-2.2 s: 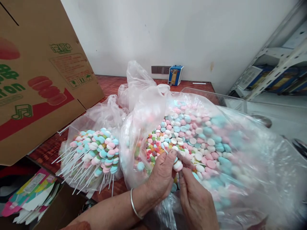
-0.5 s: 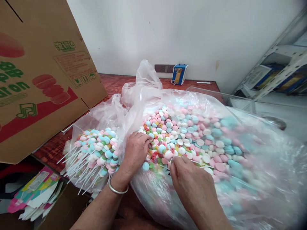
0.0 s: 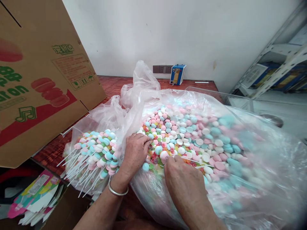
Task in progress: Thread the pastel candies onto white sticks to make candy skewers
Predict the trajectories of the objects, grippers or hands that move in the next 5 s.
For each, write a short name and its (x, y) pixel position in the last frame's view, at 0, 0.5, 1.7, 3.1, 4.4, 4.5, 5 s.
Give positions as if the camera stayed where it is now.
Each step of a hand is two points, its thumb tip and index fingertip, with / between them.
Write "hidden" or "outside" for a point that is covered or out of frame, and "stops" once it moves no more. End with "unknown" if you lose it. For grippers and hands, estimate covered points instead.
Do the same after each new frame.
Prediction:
pastel candy skewer: (163, 155) (161, 151) (190, 163) (200, 149) (193, 171) (193, 171) (191, 168)
white macaron candy: hidden hidden hidden (193, 157) (179, 144) (180, 144) (183, 148)
left hand: (150, 141)/(152, 142) (149, 140)/(153, 141) (189, 147)/(195, 153) (194, 161)/(197, 153) (182, 148)/(177, 142) (183, 149)/(177, 142) (187, 153)/(182, 146)
right hand: (174, 165)/(170, 168) (169, 159)/(169, 167) (189, 170)/(179, 169) (195, 160)/(186, 155) (200, 185)/(193, 198) (199, 186)/(191, 195) (194, 180)/(189, 195)

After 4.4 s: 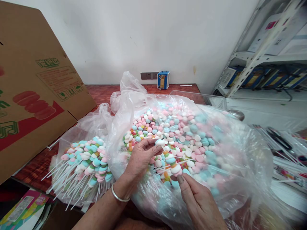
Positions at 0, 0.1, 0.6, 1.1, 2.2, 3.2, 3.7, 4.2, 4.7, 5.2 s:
pastel candy skewer: (173, 165) (173, 165) (172, 162) (163, 160) hidden hidden hidden hidden hidden hidden
white stick threaded with candies: hidden hidden hidden hidden hidden hidden hidden (181, 153) (182, 153) (172, 156)
white macaron candy: hidden hidden hidden hidden hidden hidden hidden (170, 150) (169, 148) (163, 141)
left hand: (163, 145)/(160, 141) (164, 146)/(160, 141) (167, 149)/(164, 144) (155, 137)/(158, 134) (103, 138)/(103, 133) (156, 146)/(160, 142) (159, 147)/(160, 149) (165, 140)/(165, 137) (174, 154)/(173, 144) (165, 145)/(164, 140)
right hand: (178, 176)/(175, 189) (178, 177)/(173, 188) (173, 173)/(171, 188) (166, 176)/(162, 179) (183, 166)/(180, 165) (185, 159)/(180, 153) (170, 148)/(168, 150) (171, 152)/(170, 151) (172, 149)/(171, 150) (180, 169)/(174, 159)

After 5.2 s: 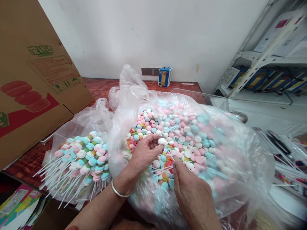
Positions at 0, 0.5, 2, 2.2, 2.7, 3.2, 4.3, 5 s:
white stick threaded with candies: (171, 157) (171, 159) (146, 150) (143, 146) (141, 145) (145, 148) (167, 137) (173, 135)
white macaron candy: (163, 141) (167, 148) (144, 149) (141, 144) (139, 145) (144, 147) (167, 136) (173, 133)
left hand: (165, 146)/(164, 140) (167, 153)/(171, 147) (129, 143)/(132, 143) (127, 145)/(131, 146) (126, 143)/(126, 140) (137, 145)/(140, 143) (156, 137)/(161, 135) (160, 132)/(161, 130)
right hand: (178, 170)/(173, 160) (176, 170)/(172, 166) (155, 156)/(152, 158) (153, 152)/(149, 155) (147, 148)/(147, 154) (149, 153)/(148, 160) (168, 141)/(168, 148) (166, 138)/(167, 141)

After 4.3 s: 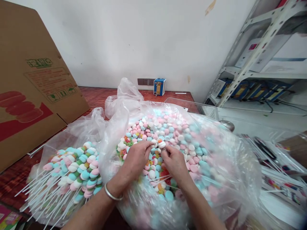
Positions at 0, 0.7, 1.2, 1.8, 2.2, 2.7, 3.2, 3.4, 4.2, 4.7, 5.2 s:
white stick threaded with candies: (162, 146) (168, 143) (164, 146) (161, 139) (168, 139) (175, 147) (165, 168) (166, 170) (163, 163) (157, 163) (158, 167)
white macaron candy: (162, 145) (167, 142) (163, 146) (161, 139) (168, 139) (175, 147) (165, 169) (166, 170) (164, 165) (158, 165) (159, 169)
blue and pink macaron candy: hidden hidden hidden hidden (156, 141) (163, 154) (155, 146) (157, 148) (161, 154) (154, 155) (157, 162)
left hand: (151, 146)/(156, 144) (155, 142)/(155, 139) (163, 148)/(161, 144) (155, 138)/(158, 140) (157, 140)/(158, 138) (168, 156)/(169, 149) (159, 152)/(158, 141) (159, 154)/(159, 142) (157, 160)/(166, 151) (151, 142)/(159, 147) (158, 152)/(165, 160)
right hand: (163, 150)/(163, 157) (161, 147)/(162, 150) (160, 153)/(161, 150) (160, 145)/(158, 147) (164, 145)/(161, 145) (165, 154)/(164, 150) (168, 177)/(170, 193) (168, 177)/(169, 195) (164, 169)/(161, 180) (163, 174)/(160, 179) (162, 176)/(158, 182)

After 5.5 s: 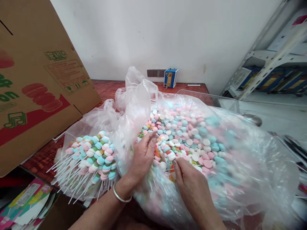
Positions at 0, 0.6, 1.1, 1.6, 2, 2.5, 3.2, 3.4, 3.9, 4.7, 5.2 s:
white stick threaded with candies: (169, 154) (168, 153) (168, 145) (169, 144) (171, 150) (171, 153) (171, 151) (182, 148) (183, 154) (177, 160) (177, 159)
white macaron candy: (171, 156) (170, 155) (170, 147) (171, 145) (174, 153) (173, 157) (173, 155) (184, 153) (186, 159) (180, 167) (178, 166)
blue and pink macaron candy: (166, 148) (164, 148) (165, 142) (165, 140) (167, 145) (167, 148) (169, 145) (181, 143) (181, 148) (175, 154) (174, 154)
pink and white macaron candy: hidden hidden hidden hidden hidden hidden hidden hidden (165, 137) (167, 141) (171, 145)
left hand: (155, 139)/(160, 135) (136, 145)/(139, 143) (154, 140)/(155, 142) (152, 137)/(155, 136) (160, 137)/(160, 136) (162, 143)/(164, 141) (162, 138)/(165, 137) (161, 139)/(164, 140) (166, 138)/(165, 135) (171, 146)/(167, 138) (172, 150)/(174, 143)
right hand: (175, 162)/(174, 171) (181, 166)/(178, 170) (183, 158)/(177, 160) (177, 152)/(178, 161) (181, 157)/(182, 172) (177, 164)/(174, 173) (175, 162)/(170, 169) (185, 159)/(180, 166) (187, 167)/(181, 174) (183, 175)/(177, 180) (180, 173)/(176, 183)

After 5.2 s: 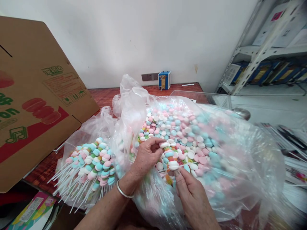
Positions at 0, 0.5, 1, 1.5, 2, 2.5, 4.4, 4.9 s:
white stick threaded with candies: (171, 158) (166, 155) (166, 162) (164, 164) (159, 163) (167, 164) hidden hidden
white macaron candy: (173, 165) (170, 163) (170, 169) (170, 171) (171, 172) (172, 172) hidden hidden
blue and pink macaron candy: (169, 154) (165, 153) (166, 159) (166, 162) (159, 161) (168, 162) hidden hidden
pink and white macaron candy: (165, 145) (159, 145) (158, 146) (155, 152) (151, 148) (158, 151) hidden hidden
left hand: (166, 150)/(168, 142) (158, 136)/(160, 137) (161, 143)/(163, 142) (159, 152)/(163, 151) (151, 144)/(158, 145) (158, 149)/(164, 152) (69, 129)/(71, 134) (87, 140)/(84, 147)
right hand: (175, 171)/(172, 182) (170, 168)/(168, 179) (171, 181)/(165, 171) (165, 180)/(162, 172) unknown

